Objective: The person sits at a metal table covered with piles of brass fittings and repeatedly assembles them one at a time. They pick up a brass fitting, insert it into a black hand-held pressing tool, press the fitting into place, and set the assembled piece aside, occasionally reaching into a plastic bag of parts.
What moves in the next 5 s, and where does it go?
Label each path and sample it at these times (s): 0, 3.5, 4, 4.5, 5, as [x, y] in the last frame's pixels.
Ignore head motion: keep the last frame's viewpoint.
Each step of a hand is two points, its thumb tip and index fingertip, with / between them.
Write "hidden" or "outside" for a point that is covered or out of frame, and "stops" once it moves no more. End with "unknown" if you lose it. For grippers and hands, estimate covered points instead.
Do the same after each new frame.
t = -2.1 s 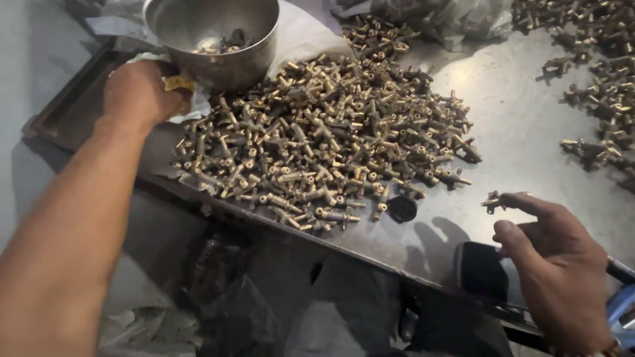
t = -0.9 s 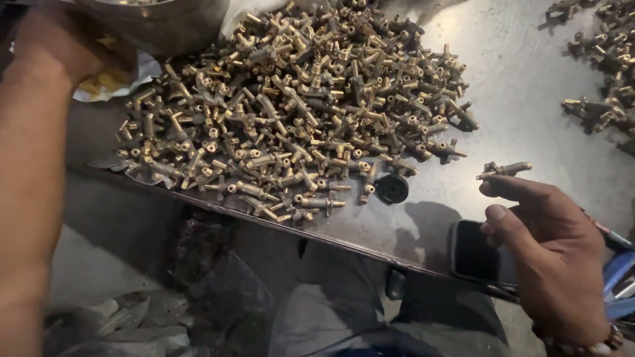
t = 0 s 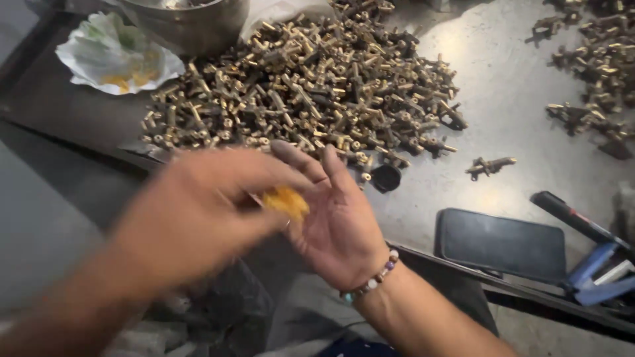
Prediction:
black round knob tool: [385, 178] [385, 178] [382, 200] [378, 223] [375, 230]
brass fitting: [490, 166] [490, 166] [490, 166] [483, 182] [512, 223]
left hand: [281, 215]/[296, 181] [458, 168]/[456, 134] [407, 192]/[404, 170] [393, 246]/[388, 224] [393, 241]/[394, 226]

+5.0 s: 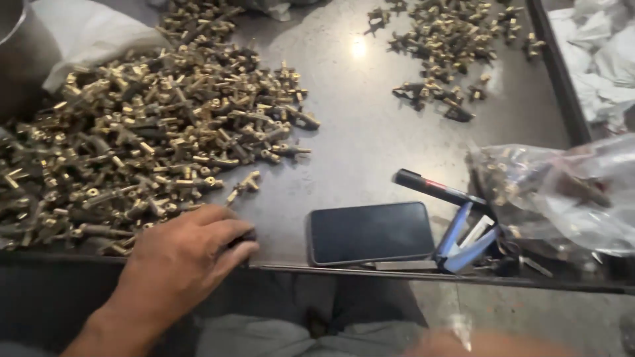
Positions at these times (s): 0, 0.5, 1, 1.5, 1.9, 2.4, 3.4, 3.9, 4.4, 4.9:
black round knob tool: [244, 236] [286, 240] [375, 281] [375, 297] [330, 258] [303, 197] [302, 190] [324, 212] [316, 203] [315, 219]
brass fitting: [363, 193] [393, 246] [390, 278] [396, 292] [406, 239] hidden hidden hidden hidden hidden
brass fitting: [455, 111] [455, 111] [455, 111] [455, 111] [455, 111] [474, 113] hidden hidden hidden [460, 218]
left hand: [248, 244]/[248, 228] [267, 252]/[266, 232] [337, 281]/[342, 260] [340, 310]/[351, 285] [319, 281]/[329, 262] [285, 207]/[284, 193] [292, 200]/[288, 186] [311, 219]/[307, 203] [304, 212]/[298, 199] [302, 226]/[297, 210]
right hand: [378, 346]/[365, 320] [393, 285]/[382, 263] [404, 285]/[387, 279] [398, 310]/[392, 285] [414, 250]/[399, 251] [464, 119]/[485, 92] outside/[611, 312] [525, 237]/[509, 230] unknown

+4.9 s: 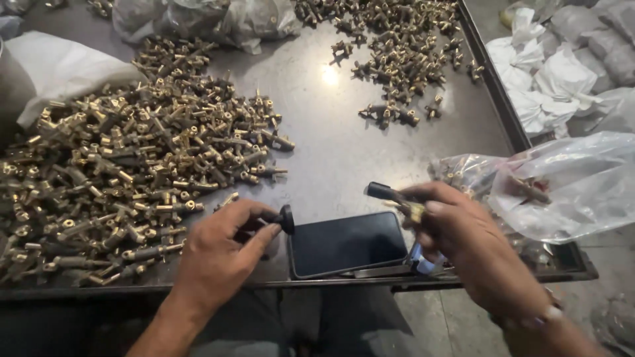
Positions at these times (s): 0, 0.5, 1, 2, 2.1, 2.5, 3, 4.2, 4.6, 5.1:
black round knob tool: [285, 219] [330, 175] [339, 178] [316, 162] [305, 155] [309, 155] [327, 161] [319, 152] [305, 160] [315, 149]
brass fitting: [408, 208] [365, 173] [355, 181] [354, 146] [345, 111] hidden hidden hidden hidden hidden
brass fitting: [376, 113] [376, 113] [376, 113] [376, 113] [376, 113] [376, 113] [368, 106] [341, 151] [332, 151] [337, 149]
left hand: [274, 227]/[268, 214] [320, 184]/[317, 172] [329, 187]/[328, 173] [309, 173]/[304, 159] [299, 166]/[292, 154] [302, 166]/[297, 156] [318, 170]/[314, 158] [310, 158]/[310, 145] [290, 156]/[295, 155] [307, 156]/[303, 143]
right hand: [426, 206]/[408, 200] [372, 181]/[368, 167] [362, 190]/[357, 178] [348, 146]/[341, 147] [335, 119]/[330, 111] [375, 106]/[374, 90] [365, 113]/[375, 106] [341, 158]/[336, 148] [336, 162]/[331, 146] [348, 144]/[340, 146]

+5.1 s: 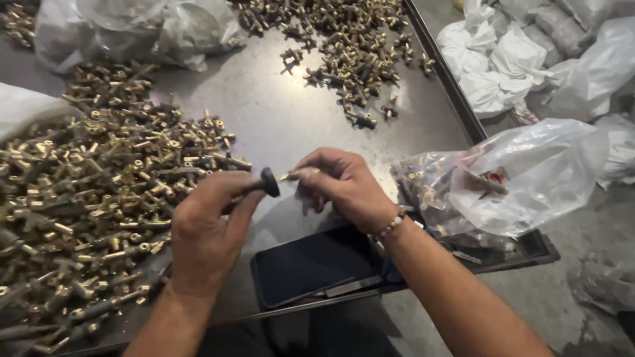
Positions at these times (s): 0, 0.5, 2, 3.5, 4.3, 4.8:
black round knob tool: [268, 182] [263, 185] [273, 176] [300, 179] [282, 162] [279, 163]
brass fitting: [296, 176] [313, 182] [299, 165] hidden hidden hidden
brass fitting: [363, 120] [363, 120] [363, 120] hidden [306, 157] [303, 161]
left hand: [260, 191]/[252, 179] [253, 188]/[243, 178] [262, 180]/[260, 170] [295, 192]/[288, 180] [276, 174]/[266, 163] [272, 172]/[265, 161]
right hand: [307, 168]/[300, 170] [354, 124]/[354, 104] [309, 173]/[303, 166] [325, 136]/[325, 102] [314, 160]/[312, 148] [311, 151]/[306, 163]

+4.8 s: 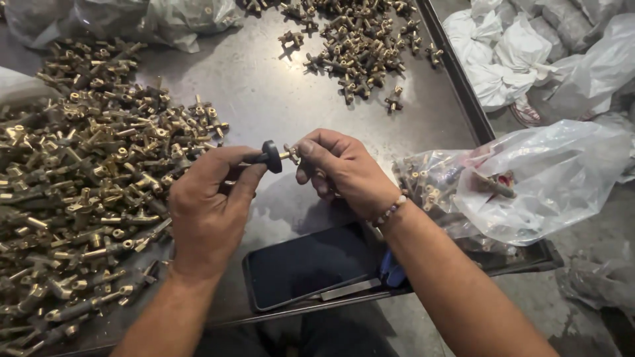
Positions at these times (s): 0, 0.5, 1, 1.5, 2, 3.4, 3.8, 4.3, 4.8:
black round knob tool: [270, 157] [276, 163] [272, 166] [271, 173] [273, 162] [276, 166] [280, 171] [279, 177] [273, 167]
brass fitting: [394, 100] [394, 100] [394, 100] [394, 100] [394, 100] [307, 149] [303, 166] [299, 177] [318, 151]
left hand: [262, 167]/[254, 155] [270, 173]/[263, 159] [264, 175]/[257, 159] [255, 176]/[262, 170] [264, 175]/[256, 163] [267, 178]/[262, 164] [270, 182]/[265, 168] [268, 185]/[264, 173] [268, 178]/[259, 168]
right hand: [305, 144]/[299, 158] [302, 149]/[294, 161] [298, 151]/[292, 166] [290, 168]/[282, 164] [309, 141]/[306, 161] [316, 150]/[314, 144] [305, 172]/[301, 163] [300, 174]/[298, 169] [320, 151]/[317, 152]

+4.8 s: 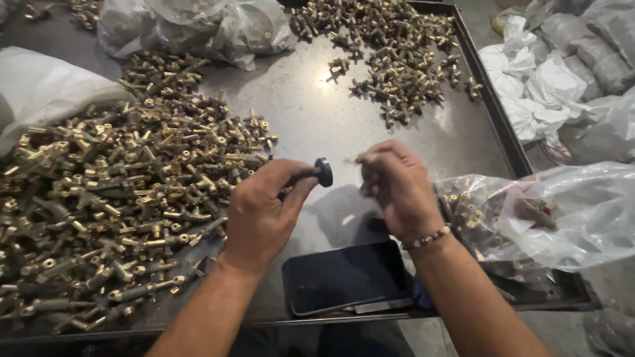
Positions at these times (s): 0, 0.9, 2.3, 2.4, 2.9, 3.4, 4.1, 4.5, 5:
black round knob tool: [322, 172] [327, 181] [323, 176] [324, 177] [319, 187] [336, 187] [326, 186] [333, 190] [325, 170]
brass fitting: [390, 115] [365, 126] [344, 179] [345, 178] [342, 186] [349, 188] hidden hidden hidden
brass fitting: hidden hidden [408, 111] [408, 111] [408, 111] [408, 111] [397, 113] [393, 114] [350, 167]
left hand: [317, 181]/[310, 172] [320, 189]/[313, 177] [311, 183]/[309, 170] [313, 183]/[311, 171] [307, 184]/[312, 183] [328, 196]/[328, 182] [319, 196]/[315, 185] [325, 201]/[321, 189] [317, 179]/[314, 167]
right hand: [362, 160]/[359, 161] [360, 135]/[377, 124] [350, 185]/[343, 179] [349, 186]/[343, 179] [347, 195]/[340, 181] [352, 186]/[345, 195] [348, 119]/[355, 79] [390, 123]/[398, 112] [358, 177]/[353, 165]

